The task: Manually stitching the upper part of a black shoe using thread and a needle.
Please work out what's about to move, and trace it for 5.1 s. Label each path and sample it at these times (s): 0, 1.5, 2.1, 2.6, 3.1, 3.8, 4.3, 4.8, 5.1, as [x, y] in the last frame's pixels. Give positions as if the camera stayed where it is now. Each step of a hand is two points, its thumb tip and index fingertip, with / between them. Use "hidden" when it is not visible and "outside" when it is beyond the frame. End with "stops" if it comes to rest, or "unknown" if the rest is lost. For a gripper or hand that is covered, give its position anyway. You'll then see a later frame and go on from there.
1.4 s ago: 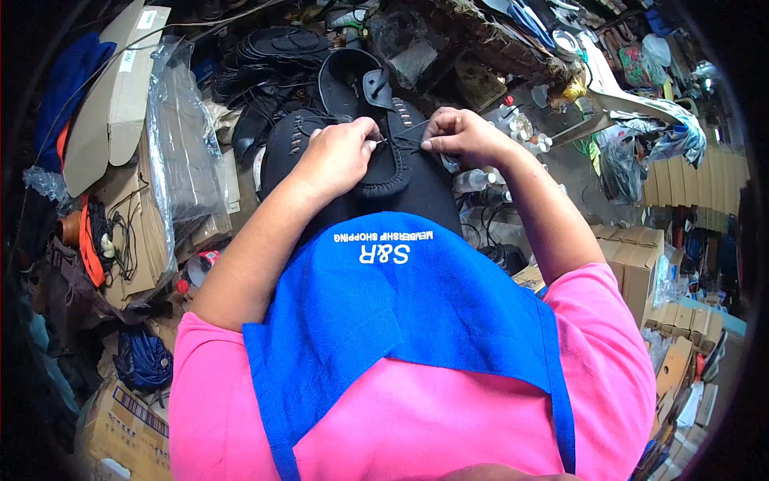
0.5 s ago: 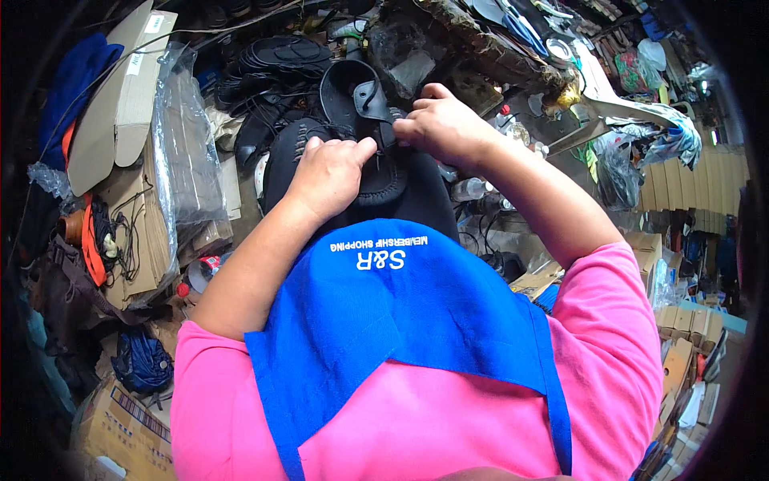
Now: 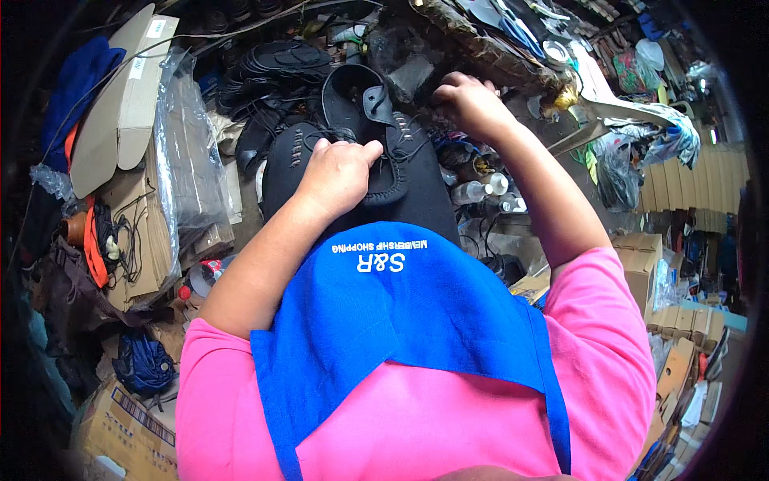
black leather shoe: [365, 132] [361, 140] [364, 142] [363, 142] [363, 142] [363, 143] [360, 143] [358, 145] [348, 146]
black thread: [411, 144] [383, 149] [383, 155] [387, 157] [394, 157] hidden hidden hidden [373, 158]
left hand: [361, 162]/[367, 159] [306, 170]/[310, 154] [374, 152]/[374, 135] [377, 156]/[382, 146] [382, 156]/[381, 150] [375, 160]/[386, 149] [369, 159]/[377, 143] [369, 157]/[375, 137] [327, 210]/[322, 185]
right hand: [437, 109]/[438, 100] [470, 114]/[463, 104] [411, 140]/[403, 134] [409, 158]/[402, 150] [417, 153]/[407, 146] [412, 165]/[401, 159] [402, 158]/[396, 157] [393, 163]/[386, 152] [454, 117]/[435, 130]

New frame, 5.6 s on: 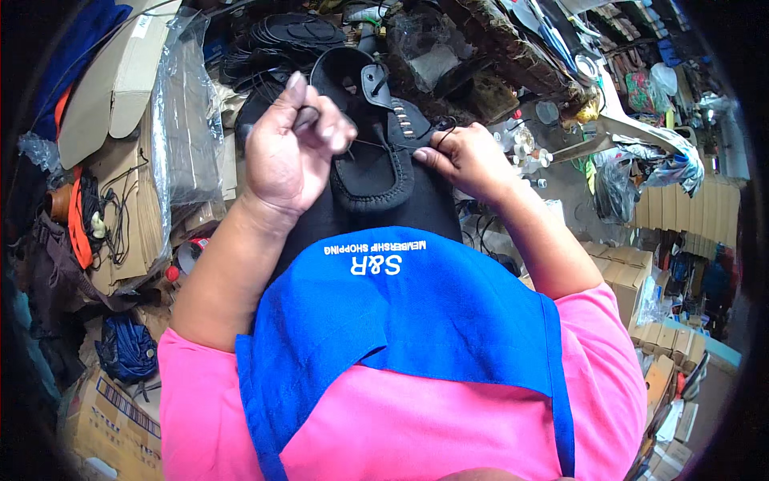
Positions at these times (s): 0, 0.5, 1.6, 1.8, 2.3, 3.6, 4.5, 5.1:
black thread: [389, 148] [387, 147] [395, 143] [414, 157] [405, 152] [408, 144] [384, 144] [406, 151]
metal sewing needle: hidden hidden hidden hidden hidden hidden [364, 152] [389, 146]
left hand: [292, 75]/[317, 111] [238, 101]/[262, 120] [398, 118]/[394, 101] [397, 117]/[395, 105] [380, 132]/[396, 108] [396, 141]/[399, 127] [344, 159]/[352, 148] [365, 150]/[376, 142]
right hand: [418, 159]/[439, 158] [433, 164]/[449, 171] [415, 165]/[429, 159] [440, 170]/[456, 169] [440, 155]/[425, 143] [425, 153]/[418, 140] [427, 166]/[409, 147] [430, 148]/[410, 141]

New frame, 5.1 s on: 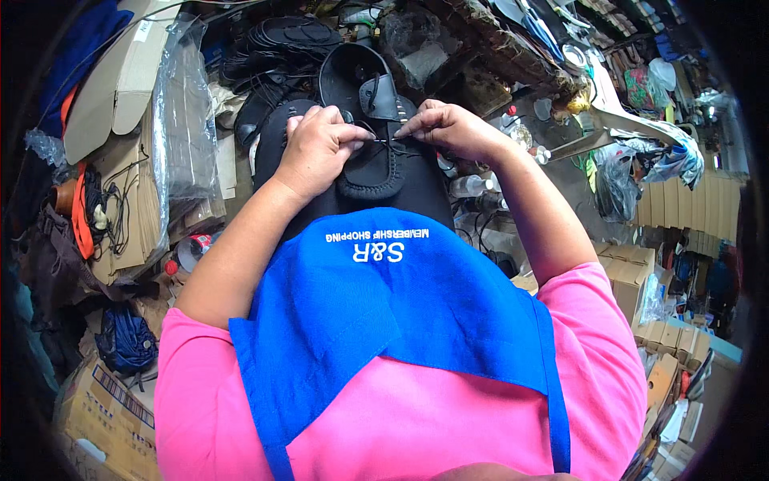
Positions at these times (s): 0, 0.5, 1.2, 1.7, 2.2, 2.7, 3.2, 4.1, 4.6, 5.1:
black thread: [394, 146] [393, 145] [389, 142] [389, 146] [396, 144] [409, 132] [381, 134] [388, 134] [377, 139] [388, 141]
left hand: [353, 145]/[364, 137] [355, 145]/[366, 138] [355, 149]/[361, 138] [376, 148]/[373, 139] [362, 145]/[358, 137] [366, 150]/[370, 147] [349, 153]/[360, 147] [177, 159]/[185, 155] [371, 122]/[363, 82] [386, 132]/[390, 111]
right hand: [418, 142]/[398, 136] [414, 142]/[397, 137] [406, 148]/[395, 132] [395, 142]/[398, 138] [414, 145]/[420, 142] [422, 104]/[429, 94] [415, 139]/[410, 137] [528, 95]/[523, 107] [415, 123]/[409, 116] [415, 136]/[406, 127]

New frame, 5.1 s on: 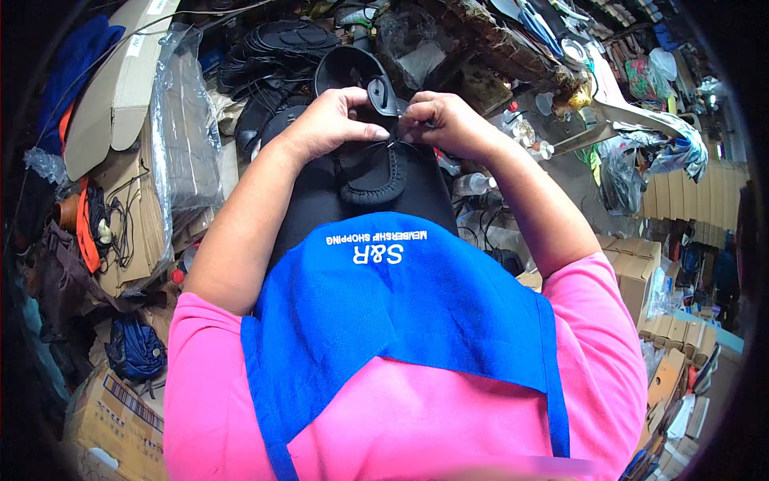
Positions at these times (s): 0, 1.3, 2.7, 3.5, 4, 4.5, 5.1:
black thread: [387, 144] [373, 147] [385, 140] [384, 148] [403, 158] [394, 148] [397, 150]
metal sewing needle: [398, 137] hidden hidden hidden [413, 143] [399, 138] hidden
left hand: [384, 137]/[388, 114] [372, 136]/[378, 119] [258, 78]/[267, 100] [387, 130]/[391, 116] [380, 137]/[387, 116] stops
right hand: [414, 138]/[404, 130] [412, 143]/[400, 141] [423, 157]/[429, 169] [400, 162]/[409, 155] [432, 158]/[427, 147] [426, 150]/[412, 141] [416, 149]/[402, 139]

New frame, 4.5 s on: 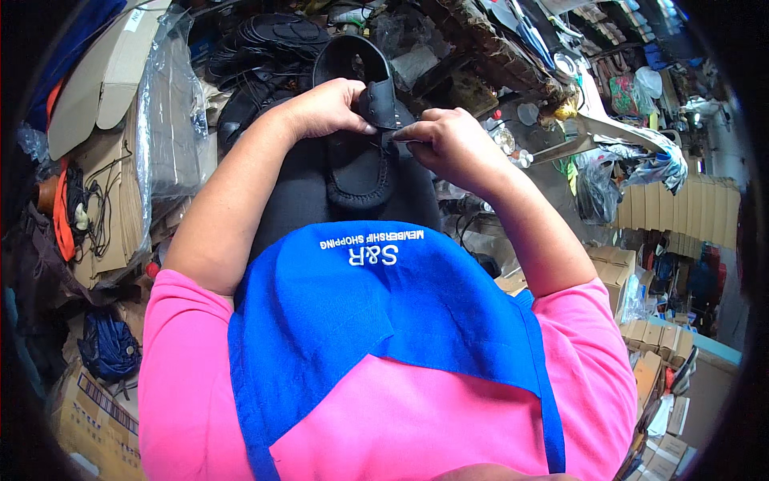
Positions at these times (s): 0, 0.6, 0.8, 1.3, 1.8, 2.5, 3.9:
left hand: [370, 133]/[382, 114] [372, 136]/[379, 117] [374, 134]/[375, 114] [376, 135]/[381, 120] [373, 139]/[380, 119] [375, 136]/[384, 118] [345, 150]/[350, 142]
right hand: [416, 150]/[403, 140] [405, 149]/[393, 138] [409, 148]/[399, 137] [410, 150]/[397, 139] [410, 146]/[395, 139] [399, 148]/[391, 136] [415, 155]/[393, 142]

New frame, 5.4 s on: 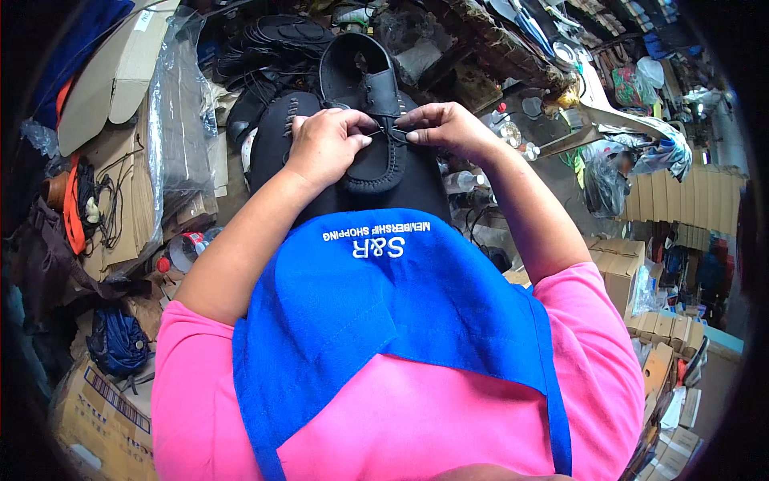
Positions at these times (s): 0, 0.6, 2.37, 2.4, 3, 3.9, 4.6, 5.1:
black thread: [394, 137] [389, 135] [384, 121] [386, 121] [377, 130] [379, 126] [389, 128] [393, 132]
left hand: [365, 141]/[369, 126] [362, 133]/[360, 125] [359, 137]/[362, 132] [359, 137]/[362, 132] [257, 170]/[262, 161] [335, 127]/[338, 101] [377, 125]/[376, 97] [372, 134]/[384, 131]
right hand: [409, 141]/[396, 126] [406, 131]/[411, 129] [416, 125]/[410, 121] [417, 123]/[409, 118] [464, 122]/[464, 119] [429, 109]/[421, 101] [409, 124]/[401, 117] [412, 136]/[402, 127]

